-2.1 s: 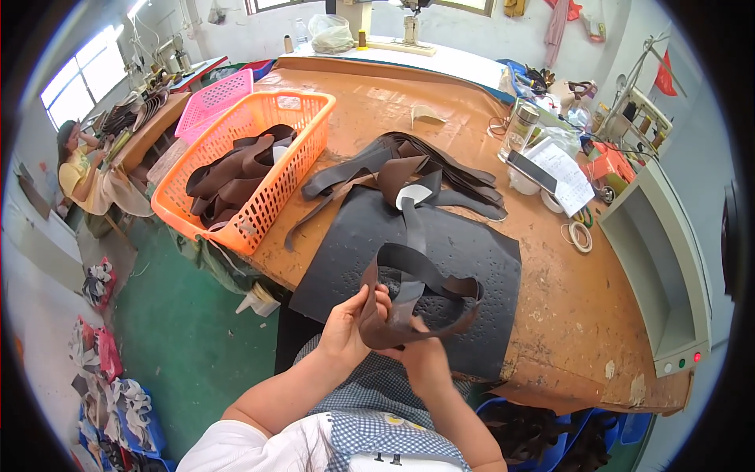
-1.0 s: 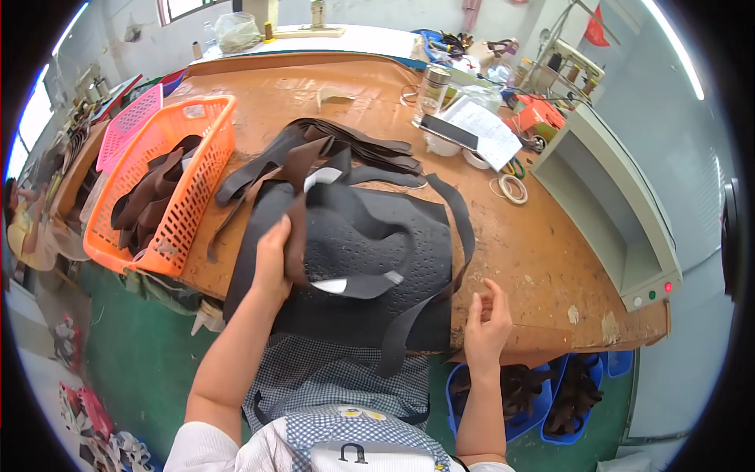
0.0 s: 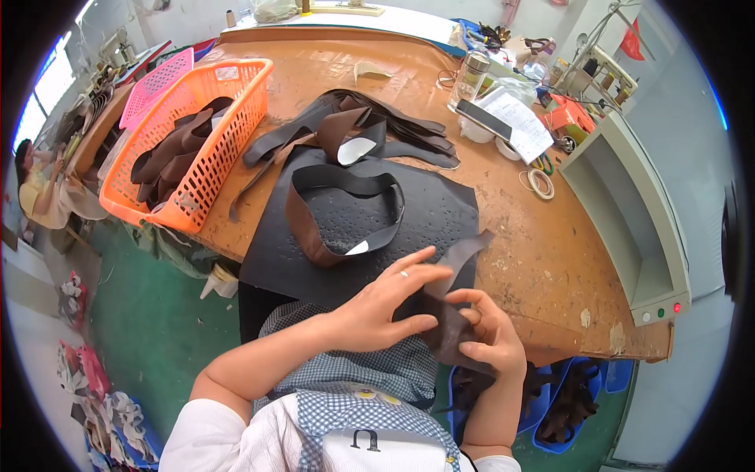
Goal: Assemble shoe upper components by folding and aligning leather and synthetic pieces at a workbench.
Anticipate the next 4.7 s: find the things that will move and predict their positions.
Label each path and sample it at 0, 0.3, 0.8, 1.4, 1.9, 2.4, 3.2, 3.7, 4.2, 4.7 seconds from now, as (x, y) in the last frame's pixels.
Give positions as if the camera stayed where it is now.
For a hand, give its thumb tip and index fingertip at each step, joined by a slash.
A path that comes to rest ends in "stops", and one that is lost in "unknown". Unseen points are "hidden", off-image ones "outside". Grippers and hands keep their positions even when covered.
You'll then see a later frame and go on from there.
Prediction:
brown leather loop with white patch: (335, 217) (335, 217) (335, 217) (335, 217) (335, 217) (335, 217) (338, 206) (366, 246) (385, 292) (387, 291)
long gray-brown lining strip: (451, 309) (442, 292) (442, 297) (529, 255) (440, 301) (441, 300) (423, 315) (371, 298) (373, 276) (381, 272)
left hand: (432, 296)/(437, 278) (411, 298)/(415, 300) (408, 304)/(412, 298) (399, 340)/(396, 335) (406, 317)/(395, 321) (405, 311)/(395, 318) (313, 250)/(322, 232) (344, 265)/(356, 250) (352, 308)/(351, 290) (361, 307)/(368, 287)
right hand: (464, 347)/(455, 294) (495, 286)/(503, 272) (454, 310)/(436, 318) (525, 276)/(512, 261) (408, 330)/(412, 315) (409, 324)/(412, 311) (446, 340)/(441, 315) (362, 280)/(354, 269) (384, 302)/(374, 284) (386, 311)/(379, 290)

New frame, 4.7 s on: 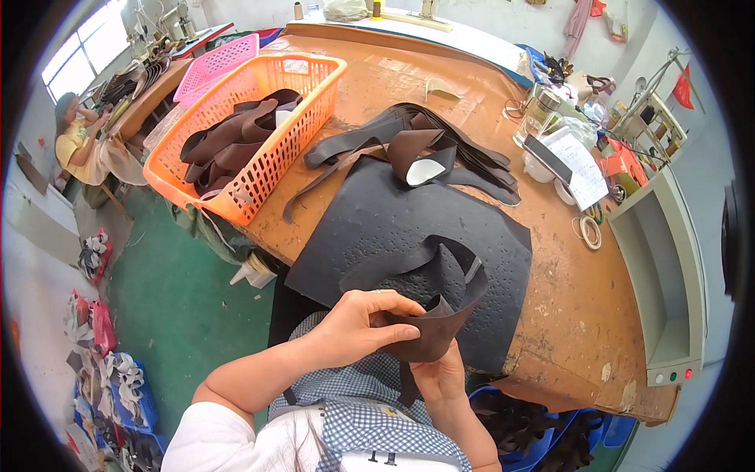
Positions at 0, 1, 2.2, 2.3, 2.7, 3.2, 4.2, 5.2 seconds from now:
brown leather loop with white patch: (436, 321) (438, 316) (436, 329) (434, 330) (440, 325) (449, 308) (452, 308) (455, 297)
long gray-brown lining strip: (434, 301) (433, 299) (432, 302) (430, 300) (427, 295) (435, 292) (447, 291) (450, 282)
left hand: (411, 334)/(421, 315) (411, 330)/(413, 321) (404, 338)/(408, 330) (405, 337)/(410, 331) (401, 328)/(404, 322) (403, 329)/(412, 316) (404, 327)/(400, 313) (417, 312)/(417, 298)
right hand: (431, 340)/(427, 317) (422, 337)/(428, 315) (470, 325)/(462, 315) (458, 328)/(447, 314) (414, 353)/(428, 322) (440, 322)/(449, 301) (423, 321)/(437, 303) (448, 302)/(456, 282)

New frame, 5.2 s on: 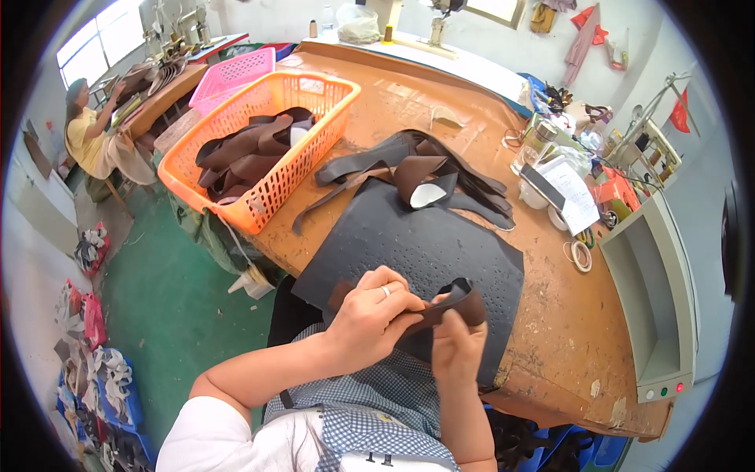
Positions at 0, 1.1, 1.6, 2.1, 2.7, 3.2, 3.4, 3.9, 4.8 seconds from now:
long gray-brown lining strip: (446, 295) (352, 298) (348, 295) (348, 296) (351, 295) (352, 296) (359, 297) stops
left hand: (416, 321)/(417, 308) (418, 332)/(416, 315) (415, 339)/(420, 319) (421, 335)/(419, 325) (420, 337)/(416, 329) (418, 345)/(417, 335) (427, 347)/(431, 330) outside outside
right hand: (444, 313)/(452, 295) (425, 330)/(433, 317) (445, 323)/(453, 311) (451, 322)/(463, 301) (453, 322)/(463, 312) (450, 322)/(458, 310) (460, 323)/(464, 308) (463, 326)/(468, 300) (465, 322)/(465, 300)

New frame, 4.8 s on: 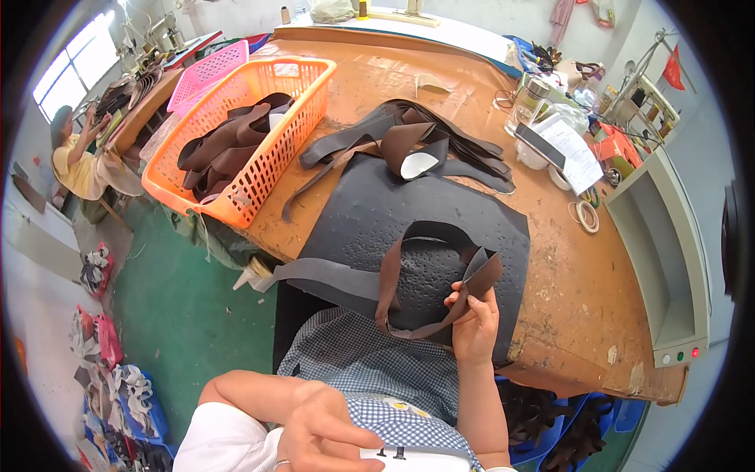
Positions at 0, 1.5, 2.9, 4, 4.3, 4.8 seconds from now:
brown leather loop with white patch: (451, 283) (371, 245) (380, 262) (449, 290) (423, 228) (395, 254)
long gray-brown lining strip: (360, 283) (328, 234) (376, 296) (444, 273) (390, 268) (331, 233)
left hand: outside (311, 258)/(324, 263) (324, 267)/(339, 266) (404, 339)/(401, 313) (395, 311)/(410, 293) (409, 330)/(413, 315)
right hand: (473, 297)/(472, 273) (456, 267)/(453, 257) (403, 304)/(404, 283) (523, 226)/(494, 222) (535, 219)/(491, 200) (443, 290)/(461, 266)

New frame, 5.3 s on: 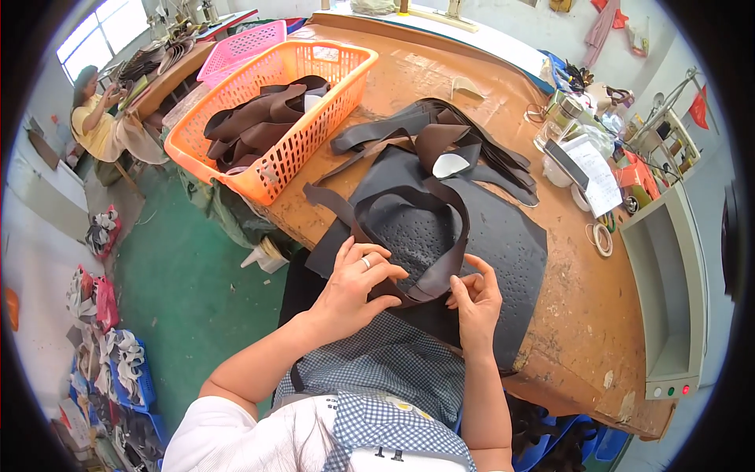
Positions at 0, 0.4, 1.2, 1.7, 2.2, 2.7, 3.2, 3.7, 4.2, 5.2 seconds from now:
brown leather loop with white patch: (410, 242) (409, 235) (417, 234) (411, 233) (417, 232) (427, 240) (433, 196) (413, 176) (389, 165) (395, 162)
long gray-brown lining strip: (342, 210) (340, 205) (338, 221) (337, 220) (339, 221) (346, 226) (326, 223) (311, 211) (301, 209) (312, 208)
left hand: (393, 302)/(399, 277) (388, 292)/(392, 272) (397, 295)/(402, 274) (397, 298)/(401, 284) (422, 309)/(430, 297) (406, 310)/(412, 300) (412, 238)/(407, 195) (383, 219)/(380, 185) (369, 214)/(357, 172) (364, 210)/(359, 172)
right hand: (453, 279)/(466, 258) (430, 295)/(429, 282) (440, 286)/(438, 278) (412, 299)/(410, 289) (473, 262)/(468, 263) (492, 213)/(460, 211) (436, 206)/(433, 185) (412, 188)/(406, 173) (389, 179)/(384, 159) (389, 178)/(382, 158)

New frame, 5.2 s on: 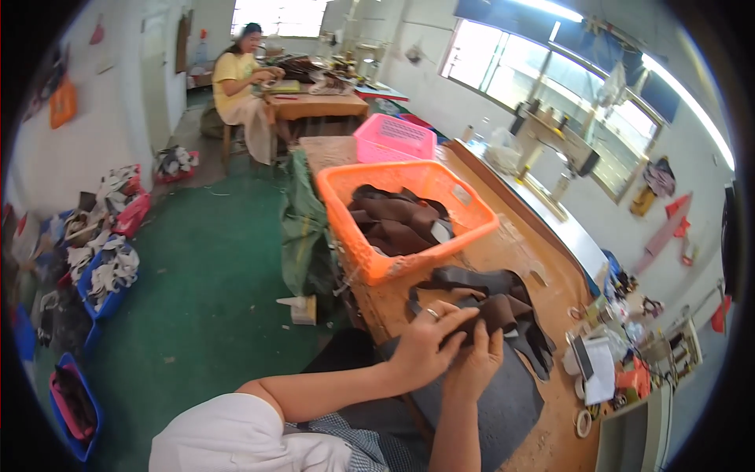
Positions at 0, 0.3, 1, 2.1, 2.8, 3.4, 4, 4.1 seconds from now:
brown leather loop with white patch: (493, 315) (495, 319) (468, 334) (471, 336) (487, 322) (477, 327) (471, 354) (472, 354)
long gray-brown lining strip: (419, 314) (420, 315) (425, 321) (426, 323) (418, 309) (411, 298) (425, 319) (423, 319)
left hand: (458, 335)/(471, 311) (454, 356)/(468, 345) unknown
right hand: (483, 323)/(484, 308) (483, 326)/(489, 312) (490, 326)/(496, 312) (491, 330)/(499, 316) (475, 330)/(483, 316) (470, 333)/(477, 320) (501, 356)/(507, 345) (503, 359)/(507, 348)

